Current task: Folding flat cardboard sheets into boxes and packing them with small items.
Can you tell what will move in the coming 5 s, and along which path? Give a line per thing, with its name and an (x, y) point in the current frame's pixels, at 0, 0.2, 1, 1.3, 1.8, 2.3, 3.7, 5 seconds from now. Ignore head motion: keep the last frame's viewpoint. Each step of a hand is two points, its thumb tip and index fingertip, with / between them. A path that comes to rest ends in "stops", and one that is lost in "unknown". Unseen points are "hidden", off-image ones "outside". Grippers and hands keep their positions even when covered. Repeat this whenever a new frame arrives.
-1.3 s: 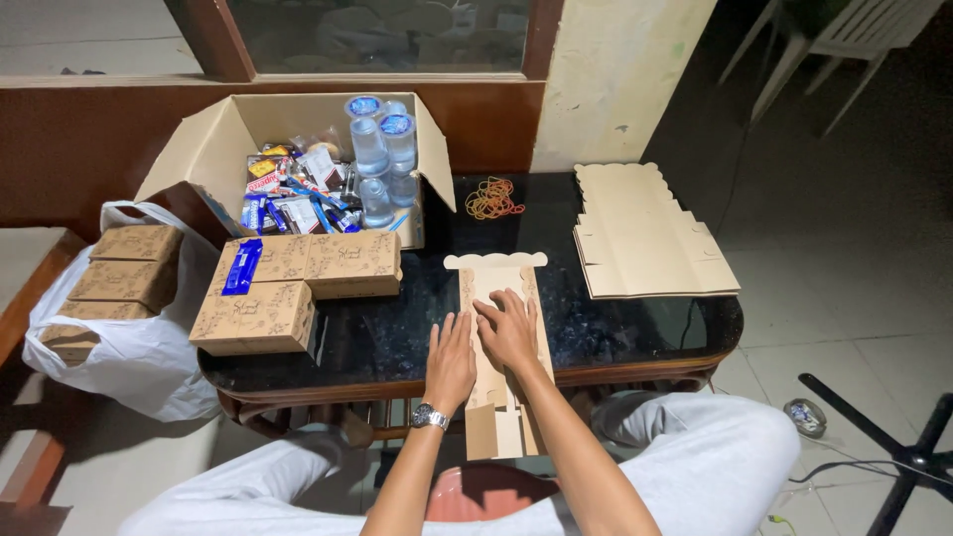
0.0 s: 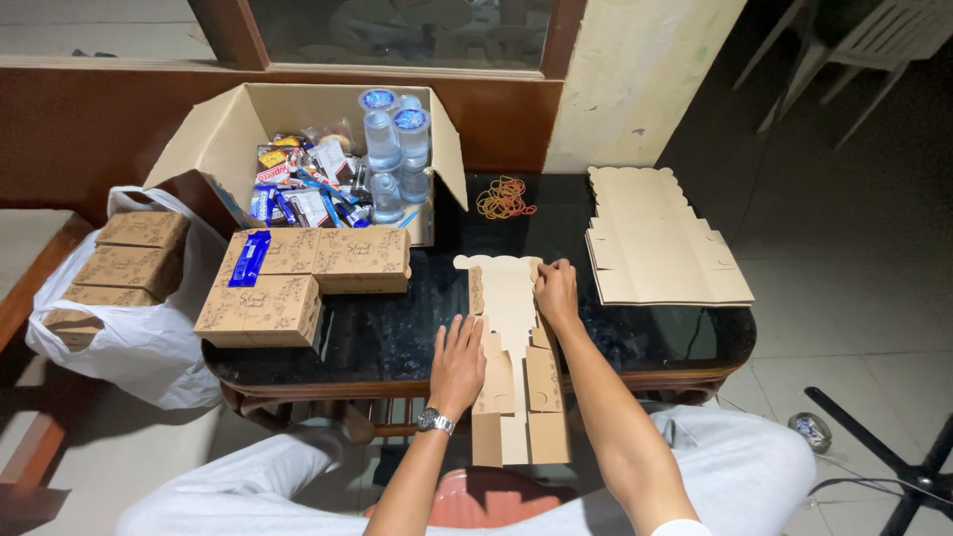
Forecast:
cardboard box blank with scalloped edge: (512, 351) (514, 352) (513, 349) (511, 348) (513, 350) (507, 346) (517, 301) (528, 302)
left hand: (480, 346)/(482, 323) (481, 346)/(482, 322) (474, 293)/(461, 278) (473, 291)/(447, 266) (472, 292)/(469, 267) (477, 282)/(473, 258) (491, 373)/(494, 358) (521, 392)/(502, 356)
right hand: (543, 277)/(540, 267) (542, 277)/(541, 263) (541, 278)/(543, 269) (540, 277)/(543, 264) (541, 278)/(544, 263) (540, 277)/(539, 258) (530, 349)/(542, 338) (575, 369)/(566, 353)

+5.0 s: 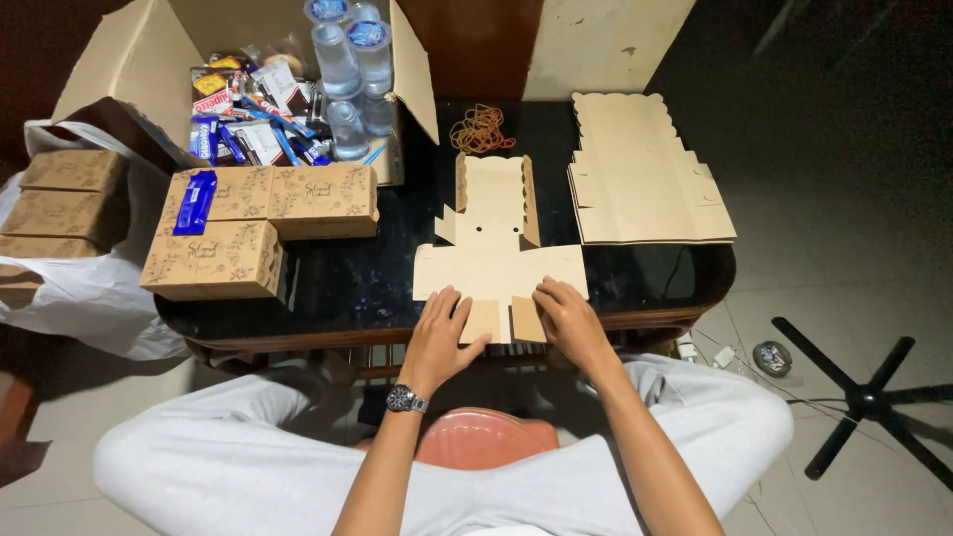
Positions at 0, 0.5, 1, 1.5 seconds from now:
left hand: (489, 338)/(470, 303) (462, 326)/(465, 299) (456, 295)/(456, 300) (464, 295)/(460, 294)
right hand: (545, 313)/(536, 297) (540, 328)/(525, 304) (538, 280)/(535, 275) (538, 288)/(536, 285)

